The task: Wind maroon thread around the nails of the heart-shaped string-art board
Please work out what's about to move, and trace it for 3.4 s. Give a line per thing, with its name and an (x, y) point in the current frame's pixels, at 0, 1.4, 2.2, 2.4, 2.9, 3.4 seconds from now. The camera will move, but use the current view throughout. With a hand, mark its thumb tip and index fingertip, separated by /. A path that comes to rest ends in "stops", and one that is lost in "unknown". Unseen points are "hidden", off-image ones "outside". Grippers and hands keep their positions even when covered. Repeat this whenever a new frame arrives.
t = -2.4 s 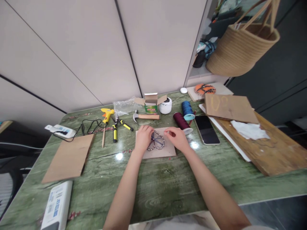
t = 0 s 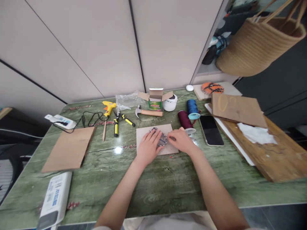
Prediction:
left hand: (163, 147)/(162, 133) (165, 130)/(163, 129) (164, 129)/(164, 128) (160, 125)/(162, 125) (159, 125)/(160, 125) (156, 129)/(157, 130)
right hand: (169, 138)/(170, 142) (171, 131)/(171, 133) (175, 128)/(175, 130) stops

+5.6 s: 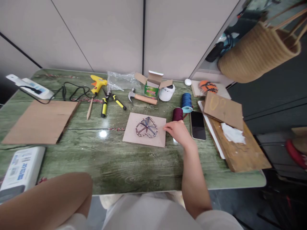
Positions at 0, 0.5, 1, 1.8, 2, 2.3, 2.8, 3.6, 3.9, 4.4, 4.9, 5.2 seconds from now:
maroon thread spool: (178, 116) (178, 116) (178, 116) (178, 116) (178, 116) (178, 116) (178, 116) (175, 116) (175, 116) (175, 111) (172, 111) (173, 108)
right hand: (164, 129)/(163, 131) (164, 128)/(163, 130) (164, 127)/(163, 129) (158, 119)/(158, 120) (159, 119)/(158, 119) (159, 119)/(158, 119) (162, 120)/(162, 119) (170, 122)/(170, 115) (169, 122)/(169, 115) (175, 115)/(177, 110) (174, 116)/(176, 113) (172, 116)/(171, 112)

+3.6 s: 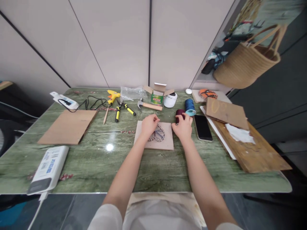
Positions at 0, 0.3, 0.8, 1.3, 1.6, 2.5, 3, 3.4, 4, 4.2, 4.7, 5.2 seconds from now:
maroon thread spool: (180, 116) (180, 115) (179, 110) (177, 109) (177, 105) stops
left hand: (159, 120)/(158, 122) (158, 120)/(157, 122) (157, 119)/(156, 121) (155, 118)/(155, 120) (154, 118)/(154, 120) (155, 117)/(155, 118) (154, 117)/(155, 118) (155, 117)/(155, 119) (153, 117)/(153, 119) stops
right hand: (176, 124)/(176, 118) (176, 124)/(175, 118) (181, 118)/(181, 113) (180, 118)/(181, 115) (178, 118)/(177, 114) (163, 126)/(157, 125) (162, 128)/(159, 128) stops

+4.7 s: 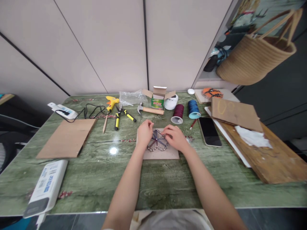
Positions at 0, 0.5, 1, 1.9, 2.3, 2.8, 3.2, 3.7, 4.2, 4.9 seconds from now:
right hand: (167, 135)/(161, 136) (167, 134)/(161, 135) (164, 134)/(161, 134) (167, 130)/(163, 129) (165, 133)/(159, 133) stops

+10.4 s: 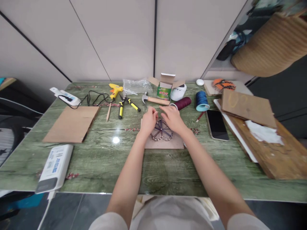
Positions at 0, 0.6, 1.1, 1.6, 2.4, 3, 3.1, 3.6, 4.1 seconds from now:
left hand: (156, 112)/(157, 114) (158, 115)/(159, 117) (163, 120)/(162, 120) (166, 125)/(165, 126) (167, 124)/(166, 124) (174, 127)/(170, 124) (174, 127)/(170, 124) (173, 125)/(169, 123) (163, 117)/(165, 118)
right hand: (163, 113)/(159, 107) (175, 110)/(178, 116) (173, 111)/(178, 116) (171, 123)/(178, 125) (175, 122)/(182, 123) (179, 107)/(185, 113) (179, 106)/(184, 113) (181, 104)/(184, 112) (175, 108)/(178, 113)

